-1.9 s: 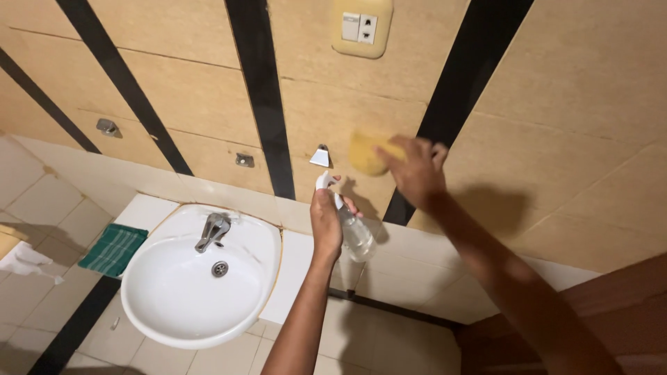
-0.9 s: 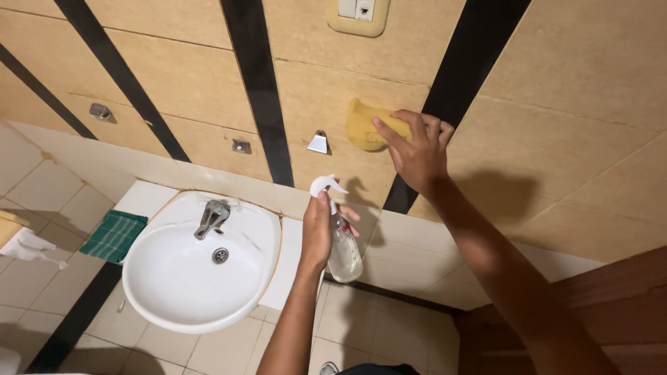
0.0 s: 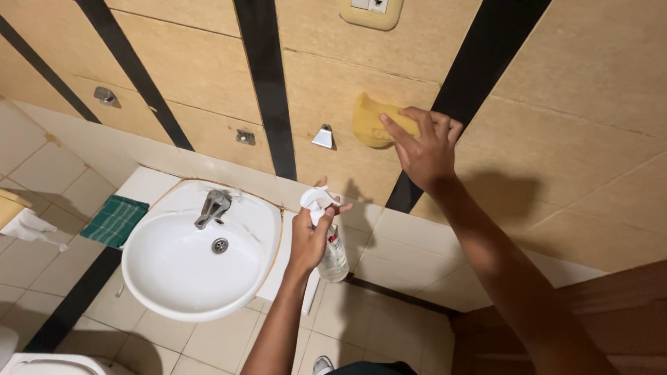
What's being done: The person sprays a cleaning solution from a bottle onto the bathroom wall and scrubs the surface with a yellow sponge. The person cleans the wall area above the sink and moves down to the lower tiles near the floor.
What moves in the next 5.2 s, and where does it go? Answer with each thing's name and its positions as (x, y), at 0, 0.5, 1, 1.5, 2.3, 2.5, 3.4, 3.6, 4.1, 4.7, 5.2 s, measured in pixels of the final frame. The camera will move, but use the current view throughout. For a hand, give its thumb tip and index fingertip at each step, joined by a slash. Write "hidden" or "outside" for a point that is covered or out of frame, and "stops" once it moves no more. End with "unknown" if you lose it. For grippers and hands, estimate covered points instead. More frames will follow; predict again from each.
yellow sponge: (378, 122) (380, 120) (395, 95) (369, 163) (411, 121) (381, 163) (348, 198) (363, 216) (434, 168) (438, 208) (509, 233)
clear spray bottle: (330, 243) (324, 252) (347, 244) (347, 237) (359, 257) (360, 260) (353, 278) (355, 279) (390, 284) (406, 284) (439, 290)
left hand: (331, 209)/(325, 181) (319, 218)/(325, 198) (314, 198)/(350, 203) (307, 197)/(340, 199) (326, 211)/(353, 223) (328, 214)/(353, 223) (319, 235)/(349, 239) (323, 236)/(351, 241) (363, 238)/(388, 247) (373, 241)/(398, 246) (420, 242)/(441, 253)
right hand: (398, 139)/(382, 118) (400, 138)/(384, 116) (409, 126)/(401, 92) (390, 178)/(369, 164) (420, 151)/(420, 122) (397, 179)/(389, 164) (368, 211)/(351, 200) (378, 233)/(366, 220) (452, 189)/(445, 172) (456, 222)/(439, 211) (508, 260)/(526, 233)

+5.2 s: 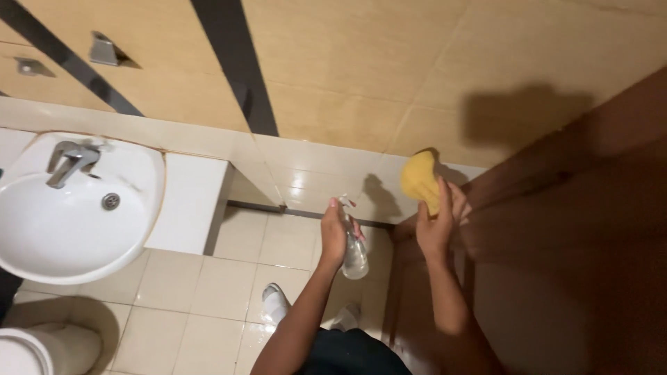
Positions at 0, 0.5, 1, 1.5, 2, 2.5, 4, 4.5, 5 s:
yellow sponge: (421, 179) (457, 194) (440, 170) (463, 143) (419, 177) (412, 188) (424, 198) (442, 175) (408, 189)
clear spray bottle: (352, 246) (376, 241) (374, 244) (373, 247) (384, 240) (387, 247) (404, 239) (387, 237) (388, 236)
left hand: (331, 199)/(355, 207) (360, 193)/(376, 210) (357, 197)/(376, 207) (361, 202)/(381, 213) (377, 209)/(392, 216) (384, 224)/(397, 226) (405, 211)/(412, 220) (378, 211)/(394, 213) (387, 209)/(399, 213)
right hand: (420, 205)/(437, 178) (450, 216)/(474, 195) (443, 194)/(461, 169) (471, 162)/(481, 144) (425, 190)/(426, 175) (415, 198)/(418, 188) (416, 199)/(426, 194) (445, 184)/(450, 177) (405, 199)/(405, 191)

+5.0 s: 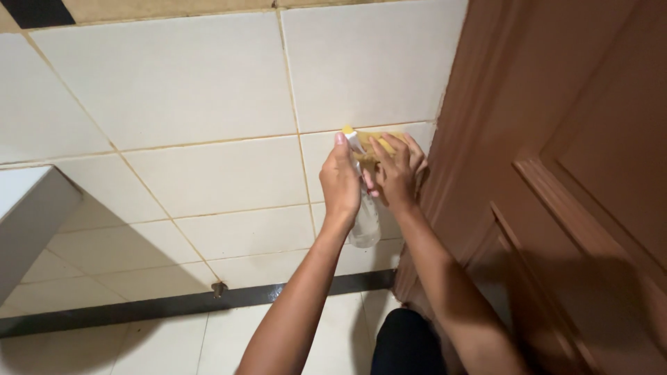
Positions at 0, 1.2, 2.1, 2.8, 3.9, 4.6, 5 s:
yellow sponge: (375, 142) (341, 146) (343, 45) (342, 142) (343, 213) (341, 204) (366, 187)
clear spray bottle: (364, 203) (321, 199) (288, 207) (290, 226) (316, 243) (316, 241) (331, 252)
left hand: (337, 135)/(368, 152) (280, 134)/(316, 149) (239, 152)/(280, 163) (249, 177)/(287, 184) (282, 207)/(315, 215) (288, 204)/(317, 207) (307, 214)/(332, 219)
right hand: (379, 166)/(371, 141) (365, 165)/(349, 145) (365, 71)/(353, 33) (360, 157)/(349, 138) (359, 217)/(347, 204) (355, 210)/(344, 202) (382, 192)/(375, 182)

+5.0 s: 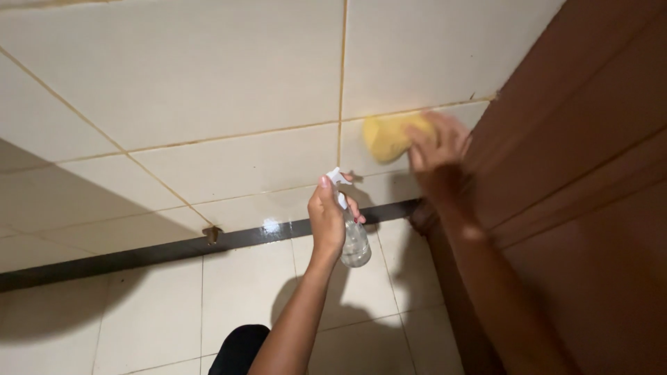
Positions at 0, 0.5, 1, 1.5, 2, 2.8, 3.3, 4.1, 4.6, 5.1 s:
yellow sponge: (395, 135) (403, 116) (382, 178) (473, 53) (399, 156) (448, 60) (390, 173) (376, 117) (354, 173) (368, 131)
clear spray bottle: (351, 226) (356, 235) (364, 233) (367, 237) (368, 235) (376, 235) (372, 235) (353, 238) (347, 241) (355, 248)
left hand: (320, 177)/(352, 180) (324, 188)/(354, 198) (335, 186)/(366, 191) (341, 187)/(369, 205) (338, 185)/(369, 196) (353, 186)/(376, 204) (344, 186)/(372, 198) (314, 194)/(344, 198) (309, 194)/(341, 201) (318, 196)/(349, 215)
right hand: (415, 142)/(409, 129) (421, 133)/(419, 113) (400, 183)/(382, 176) (478, 85)/(497, 47) (417, 162)/(407, 151) (454, 90)/(474, 50) (410, 179)/(396, 169) (400, 134)/(389, 115) (369, 178)/(356, 170) (387, 144)/(376, 125)

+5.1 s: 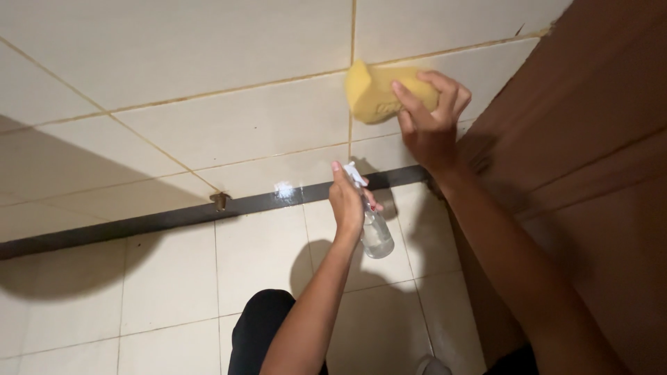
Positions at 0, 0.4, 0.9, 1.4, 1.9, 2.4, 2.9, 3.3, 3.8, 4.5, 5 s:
yellow sponge: (386, 92) (380, 154) (423, 63) (402, 131) (377, 131) (360, 116) (375, 150) (478, 10) (371, 137) (368, 122) (365, 120)
clear spray bottle: (371, 219) (368, 215) (377, 222) (380, 222) (371, 226) (361, 223) (360, 221) (359, 202) (353, 196) (347, 170) (332, 163)
left hand: (332, 165)/(365, 185) (328, 165)/(363, 175) (351, 165)/(380, 189) (352, 166)/(381, 185) (334, 175)/(364, 188) (322, 174)/(353, 190) (320, 173)/(351, 187) (316, 151)/(353, 168) (311, 147)/(344, 150) (309, 136)/(317, 120) (263, 140)/(289, 119)
right hand: (406, 106)/(395, 84) (413, 158)/(383, 152) (449, 78)/(438, 55) (421, 140)/(408, 131) (405, 132)/(383, 124) (380, 123)/(369, 108) (404, 148)/(380, 142) (482, 29)/outside (398, 137)/(380, 128) (391, 135)/(375, 113) (383, 143)/(375, 109)

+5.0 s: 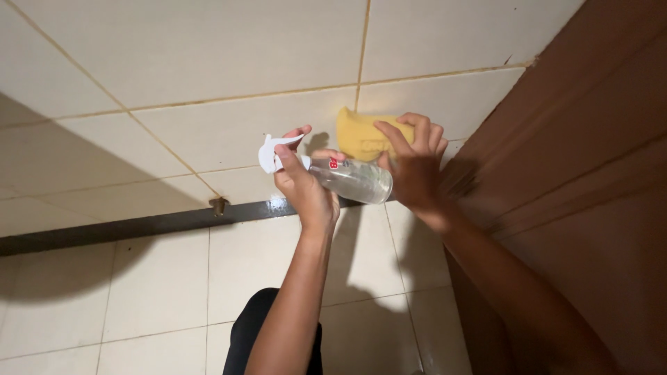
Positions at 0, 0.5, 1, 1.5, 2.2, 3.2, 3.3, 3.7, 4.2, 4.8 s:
yellow sponge: (369, 135) (369, 131) (369, 130) (418, 59) (376, 133) (345, 167) (342, 146) (391, 30) (325, 168) (333, 170)
clear spray bottle: (338, 174) (336, 173) (337, 176) (355, 216) (341, 216) (331, 219) (330, 218) (334, 216) (326, 236) (322, 227)
left hand: (275, 150)/(299, 132) (280, 160)/(298, 127) (312, 144)/(304, 120) (361, 173)/(363, 176) (342, 174)/(342, 172) (327, 179)/(327, 176) (323, 179)/(322, 176) (330, 175)/(331, 183) (325, 201)/(324, 199) (309, 193)/(308, 192)
right hand: (385, 157)/(379, 126) (388, 154)/(381, 119) (386, 155)/(381, 120) (429, 88)/(440, 52) (399, 138)/(384, 123) (369, 170)/(349, 163) (373, 141)/(353, 131) (409, 58)/(410, 22) (351, 172)/(326, 166) (360, 170)/(335, 163)

